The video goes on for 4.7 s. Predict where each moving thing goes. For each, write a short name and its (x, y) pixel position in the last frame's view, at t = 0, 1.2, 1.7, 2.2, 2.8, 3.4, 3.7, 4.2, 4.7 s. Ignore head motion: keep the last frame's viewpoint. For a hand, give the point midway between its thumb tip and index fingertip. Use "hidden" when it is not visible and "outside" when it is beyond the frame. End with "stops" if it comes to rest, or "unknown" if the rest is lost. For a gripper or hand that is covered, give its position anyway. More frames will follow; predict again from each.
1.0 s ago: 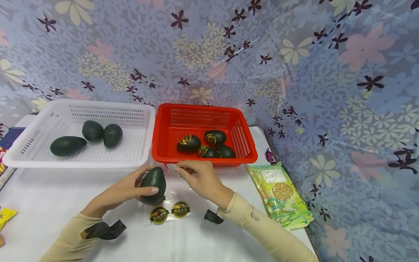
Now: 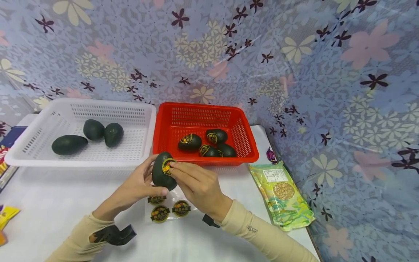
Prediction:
dark green avocado: (164, 172) (153, 160) (164, 172) (165, 176) (166, 177) (166, 180) (166, 181) (158, 154) (164, 149)
round black and gold sticker: (168, 167) (155, 159) (167, 174) (165, 181) (170, 180) (170, 182) (170, 183) (162, 154) (170, 147)
left hand: (175, 171) (164, 150) (176, 159) (180, 165) (181, 171) (179, 172) (179, 172) (170, 148) (172, 141)
right hand: (177, 173) (166, 187) (177, 172) (181, 172) (184, 170) (185, 173) (184, 173) (177, 158) (174, 147)

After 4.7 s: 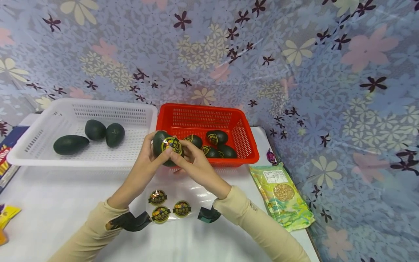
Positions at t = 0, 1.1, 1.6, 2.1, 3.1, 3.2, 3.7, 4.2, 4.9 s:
dark green avocado: (166, 148) (187, 145) (183, 151) stops
dark green avocado: (115, 135) (115, 135) (117, 136) (117, 136) (130, 141) (130, 141) (130, 143) (131, 143) (132, 137)
round black and gold sticker: (172, 147) (184, 144) (180, 151) (177, 153) (182, 154) stops
left hand: (174, 141) (138, 121) (130, 123) (127, 126) (132, 139) (132, 141) (136, 141) (136, 142) (138, 137)
right hand: (176, 147) (192, 143) (188, 149) (190, 150) (184, 185) (185, 191) (187, 206) (188, 207) (191, 213)

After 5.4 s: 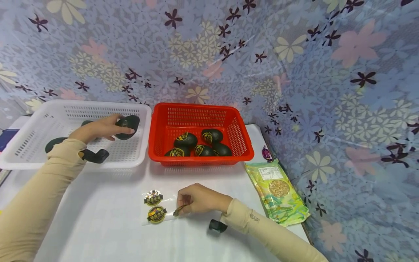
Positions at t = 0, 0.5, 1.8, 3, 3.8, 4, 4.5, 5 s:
dark green avocado: (126, 127) (135, 122) (178, 151) stops
round black and gold sticker: (180, 210) (179, 198) (184, 155) (182, 157) (179, 158) (179, 159) (178, 155) (179, 154)
left hand: (135, 124) (146, 122) (189, 156) (191, 151) (185, 144) (185, 144) (184, 144) (184, 148)
right hand: (187, 210) (184, 197) (195, 149) (192, 150) (186, 152) (183, 155) (182, 154) (187, 152)

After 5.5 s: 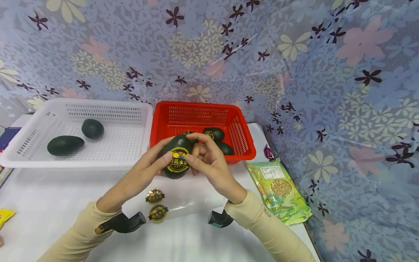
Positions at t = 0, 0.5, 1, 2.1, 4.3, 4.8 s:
dark green avocado: (177, 156) (178, 158) (179, 147) (199, 139) (226, 136) (226, 137)
dark green avocado: (214, 135) (214, 135) (214, 135) hidden (211, 130) (209, 127)
round black and gold sticker: (178, 160) (179, 160) (183, 153) (197, 145) (223, 138) (223, 138)
left hand: (183, 147) (184, 150) (186, 141) (174, 130) unknown
right hand: (192, 147) (191, 151) (190, 147) (204, 138) (232, 136) (229, 135)

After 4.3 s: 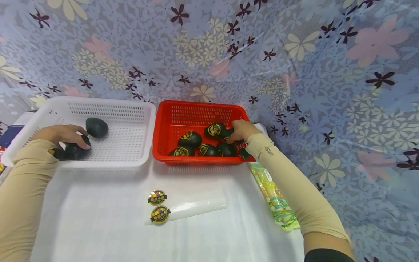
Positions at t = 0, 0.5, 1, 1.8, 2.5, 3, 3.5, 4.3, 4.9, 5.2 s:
dark green avocado: hidden hidden hidden (126, 133) (150, 199) (148, 198) (145, 202) stops
round black and gold sticker: (160, 214) (160, 214) (160, 214) (160, 214) (160, 214) (160, 215) (159, 213) (159, 210) (164, 208) (168, 203)
right hand: (236, 137) (233, 135) (232, 134) (191, 169) (172, 216) (168, 217) (168, 214) (171, 212) (178, 205) (183, 199)

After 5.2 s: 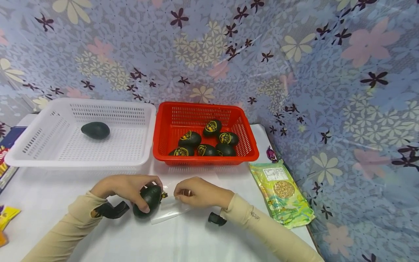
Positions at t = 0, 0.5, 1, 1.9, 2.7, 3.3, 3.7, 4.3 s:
dark green avocado: (148, 200) (153, 197) (166, 190) (169, 185) (170, 183) (172, 180) (172, 180) (176, 181)
round black and gold sticker: (169, 201) (174, 182) (172, 172) (175, 178) (175, 177) (177, 174) (177, 177) (177, 178)
left hand: (161, 200) (167, 193) (180, 184) (181, 179) (182, 178) (182, 163) (184, 166) (186, 168)
right hand: (184, 197) (188, 184) (189, 178) (190, 187) (190, 187) (188, 187) (185, 188) (186, 180)

